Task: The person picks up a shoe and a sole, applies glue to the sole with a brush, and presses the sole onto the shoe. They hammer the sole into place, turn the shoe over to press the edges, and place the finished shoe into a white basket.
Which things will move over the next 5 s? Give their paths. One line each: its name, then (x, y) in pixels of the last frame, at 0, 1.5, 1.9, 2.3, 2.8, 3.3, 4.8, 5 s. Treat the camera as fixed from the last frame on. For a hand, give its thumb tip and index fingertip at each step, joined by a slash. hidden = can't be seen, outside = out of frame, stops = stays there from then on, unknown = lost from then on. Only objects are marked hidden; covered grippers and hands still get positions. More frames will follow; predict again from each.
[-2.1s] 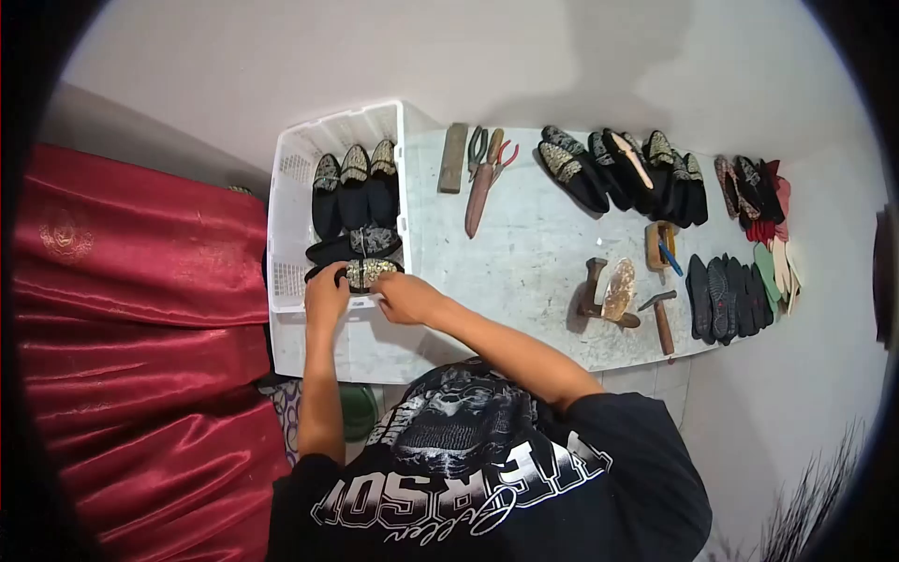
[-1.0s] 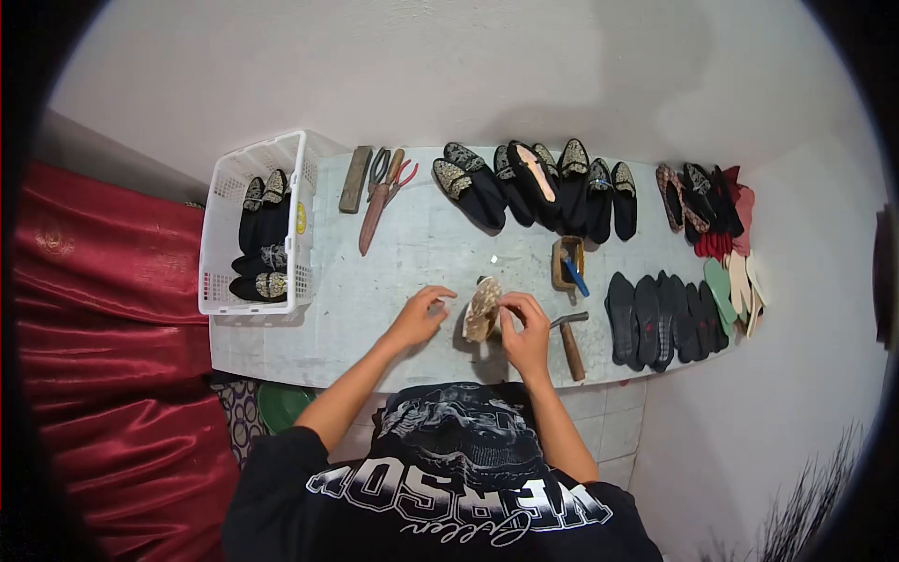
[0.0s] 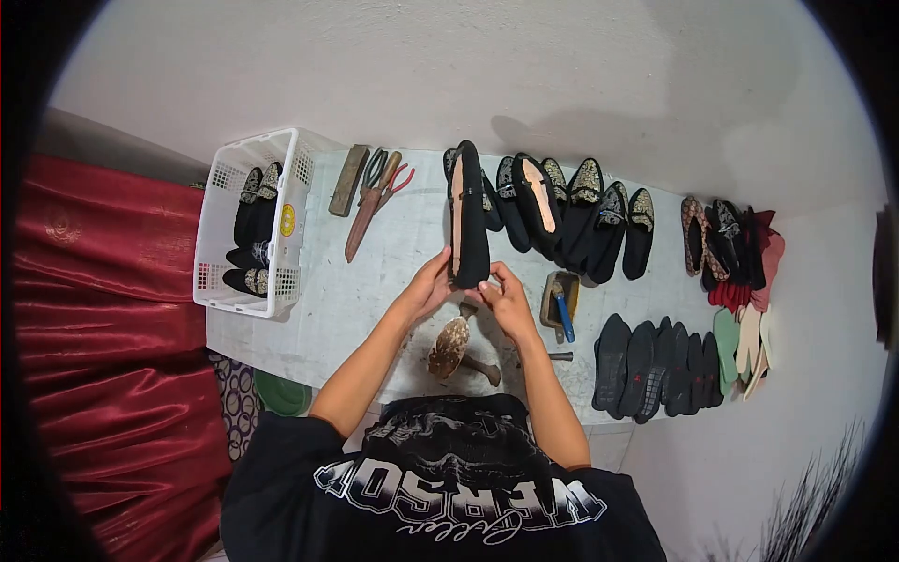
black loafer with exposed tan underside: (468, 215) (445, 354) stops
black rubber sole: (659, 368) (659, 368) (659, 368) (659, 368) (671, 372) (672, 403) (531, 402) (533, 401)
wooden-handled hammer: (560, 357) (560, 357) (560, 357) (560, 357) (560, 357) (560, 357) (569, 374) (569, 374)
left hand: (449, 247)/(469, 249) (423, 383)/(413, 355) (471, 428)/(477, 415) (618, 426)/(627, 414) (647, 416)/(649, 399) (633, 393)/(632, 382) (484, 397)/(484, 385) (491, 398)/(492, 391)
right hand: (479, 281)/(475, 273) (454, 412)/(464, 401) (498, 420)/(505, 410) (631, 416)/(636, 409) (648, 412)/(658, 399) (680, 423)/(680, 411) (567, 411)/(577, 400) (573, 392)/(582, 378)

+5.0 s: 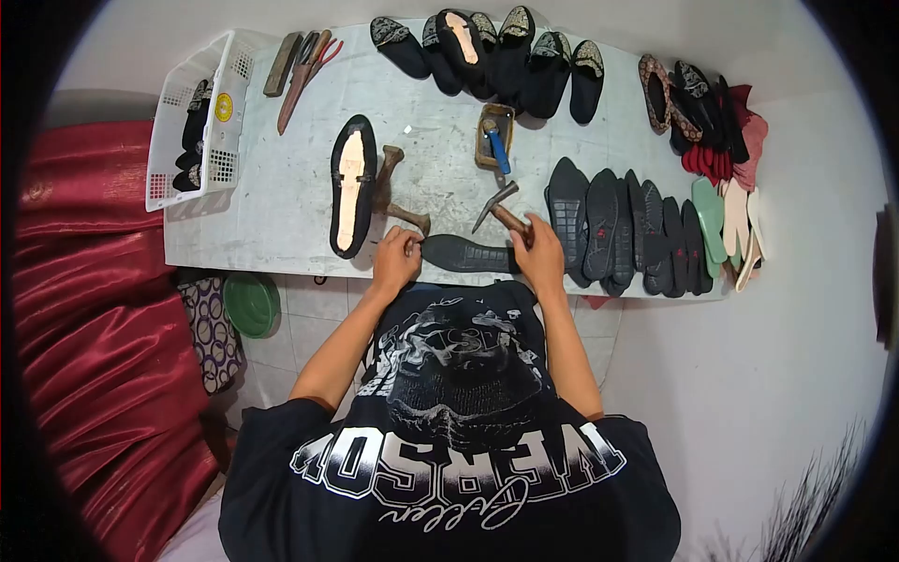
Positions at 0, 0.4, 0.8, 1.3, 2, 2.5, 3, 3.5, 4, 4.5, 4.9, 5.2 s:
blue-handled glue brush: (497, 148) (500, 126) (499, 159) (510, 119) (519, 163) (465, 248) (463, 238) (446, 243) (435, 248) (433, 244) (433, 249) (463, 243)
left hand: (420, 248)/(421, 239) (474, 201)/(482, 167) (473, 203)/(480, 159) (469, 203)/(478, 186) (467, 204)/(477, 193) (391, 253)/(391, 238) (399, 267)/(399, 248) (408, 266)/(415, 243) (406, 262)/(418, 243) (404, 261)/(419, 243) (404, 260)/(419, 246) (405, 264)/(418, 252)
right hand: (515, 232)/(525, 217) (503, 134)/(500, 118) (502, 161)/(500, 147) (507, 118)/(511, 112) (514, 164)/(516, 153) (462, 248)/(468, 242) (459, 237)/(466, 236) (434, 243)/(442, 239) (422, 253)/(432, 248) (420, 248)/(429, 248) (422, 250)/(433, 249) (444, 245)/(456, 245)

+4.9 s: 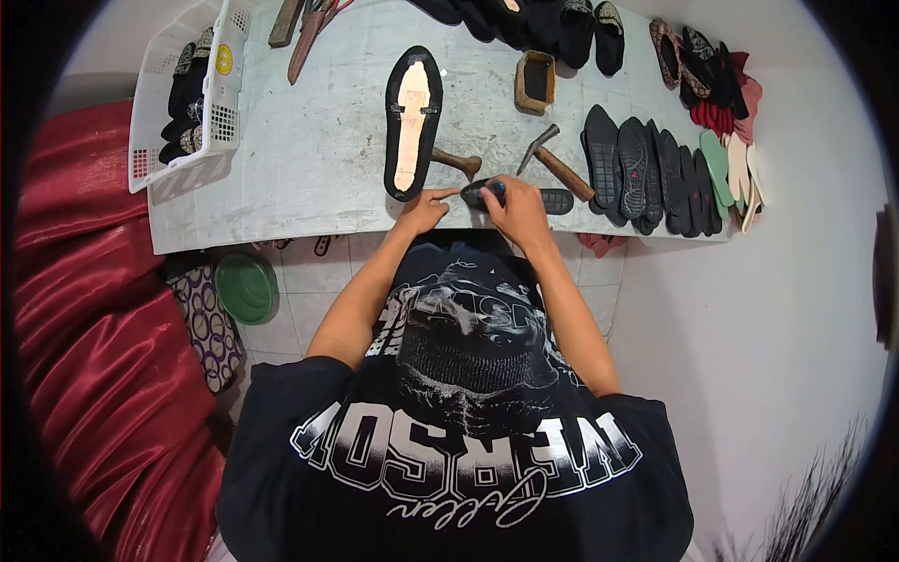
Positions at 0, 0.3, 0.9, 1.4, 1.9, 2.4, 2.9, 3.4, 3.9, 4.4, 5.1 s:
blue-handled glue brush: (489, 190) (517, 183) (539, 192) (535, 191) (536, 187) (527, 200) (534, 188) (537, 171) (544, 192) (538, 206) (530, 213)
right hand: (488, 188)/(496, 187) (508, 183)/(518, 183) (532, 189)/(537, 191) (525, 189)/(532, 189) (529, 186)/(537, 190) (523, 197)/(535, 204) (527, 185)/(535, 190) (529, 170)/(538, 176) (536, 187)/(543, 195) (530, 202)/(537, 206) (525, 213)/(531, 212)

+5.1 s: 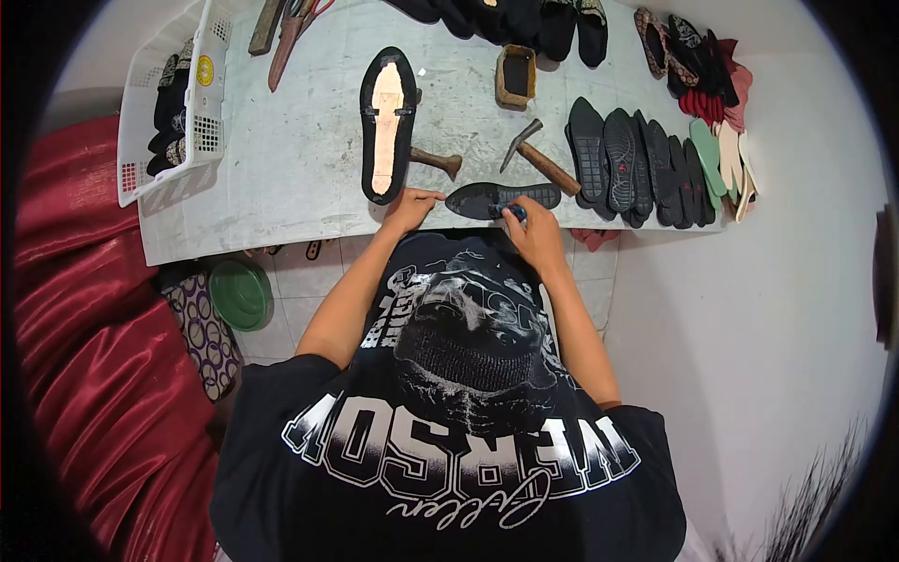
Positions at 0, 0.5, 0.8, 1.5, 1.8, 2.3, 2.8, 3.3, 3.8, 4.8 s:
blue-handled glue brush: (513, 211) (523, 214) (526, 211) (523, 208) (519, 210) (521, 216) (483, 209) (519, 207) stops
right hand: (507, 211)/(513, 210) (518, 210)/(526, 213) (520, 208)/(527, 209) (519, 204)/(526, 203) (517, 207)/(520, 203) (514, 215)/(520, 211) (477, 210)/(483, 204) (514, 204)/(522, 202) stops

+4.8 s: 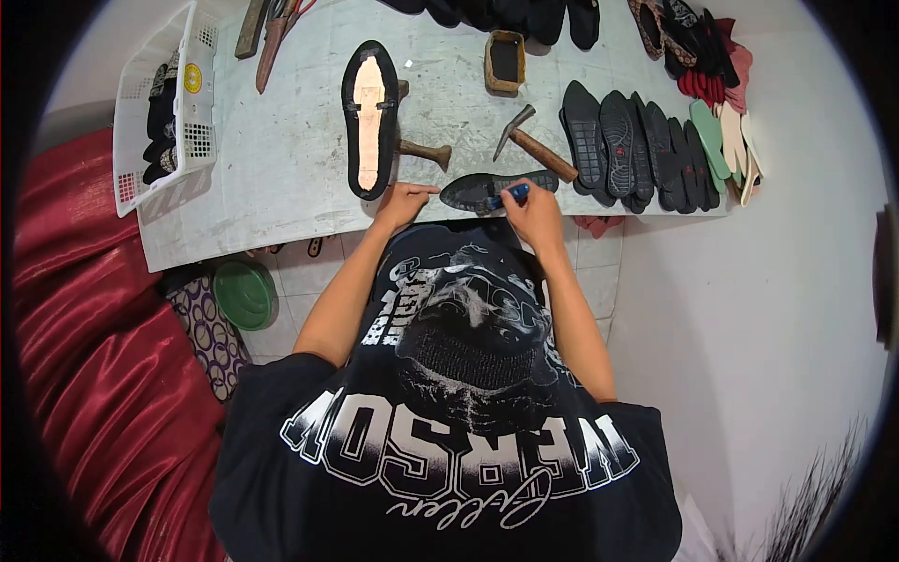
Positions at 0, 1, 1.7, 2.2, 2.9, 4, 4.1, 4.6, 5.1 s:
blue-handled glue brush: (511, 194) (487, 196) (509, 182) (500, 184) (503, 189) (524, 186) (524, 180) (528, 168) (511, 181)
right hand: (503, 195)/(511, 193) (486, 193)/(492, 190) (503, 178)/(509, 180) (491, 182)/(496, 183) (497, 188)/(502, 184) (516, 189)/(522, 184) (517, 180)/(523, 177) (518, 170)/(527, 167) (512, 185)/(513, 178)

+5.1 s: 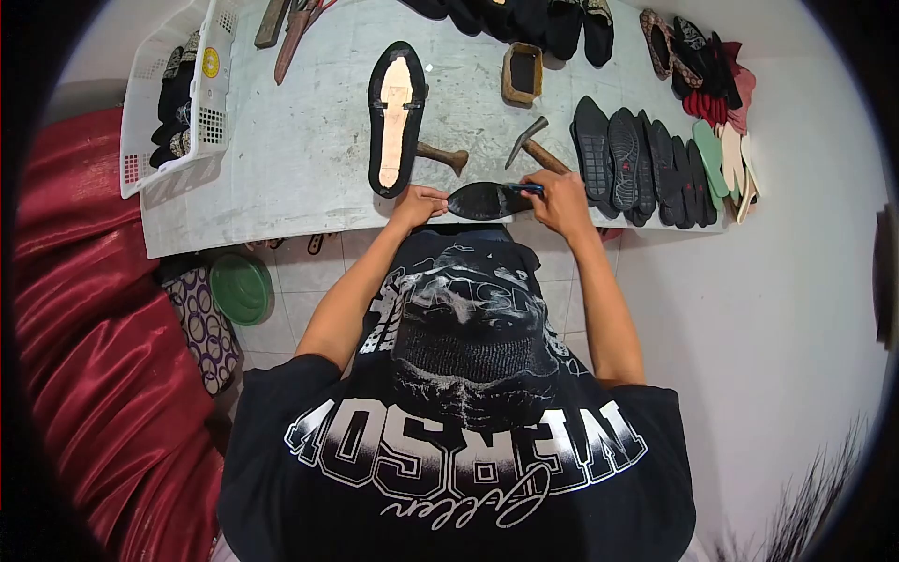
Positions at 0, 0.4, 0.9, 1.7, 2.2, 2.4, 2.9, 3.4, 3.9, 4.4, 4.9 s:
blue-handled glue brush: (525, 188) (508, 193) (503, 192) (556, 185) (554, 183) (568, 187) (562, 186) (564, 190) (568, 191) (564, 207) (559, 214)
left hand: (446, 201)/(448, 197) (438, 202)/(441, 199) (435, 200)/(438, 197) (434, 201)/(437, 197) (431, 202)/(434, 198) stops
right hand: (526, 192)/(527, 186) (512, 201)/(508, 193) (511, 200)/(504, 192) (551, 192)/(556, 185) (546, 181)/(552, 183) (565, 183)/(572, 185) (557, 181)/(566, 180) (558, 187)/(565, 184) (563, 190)/(568, 185) (559, 202)/(566, 202) (556, 208)/(564, 208)

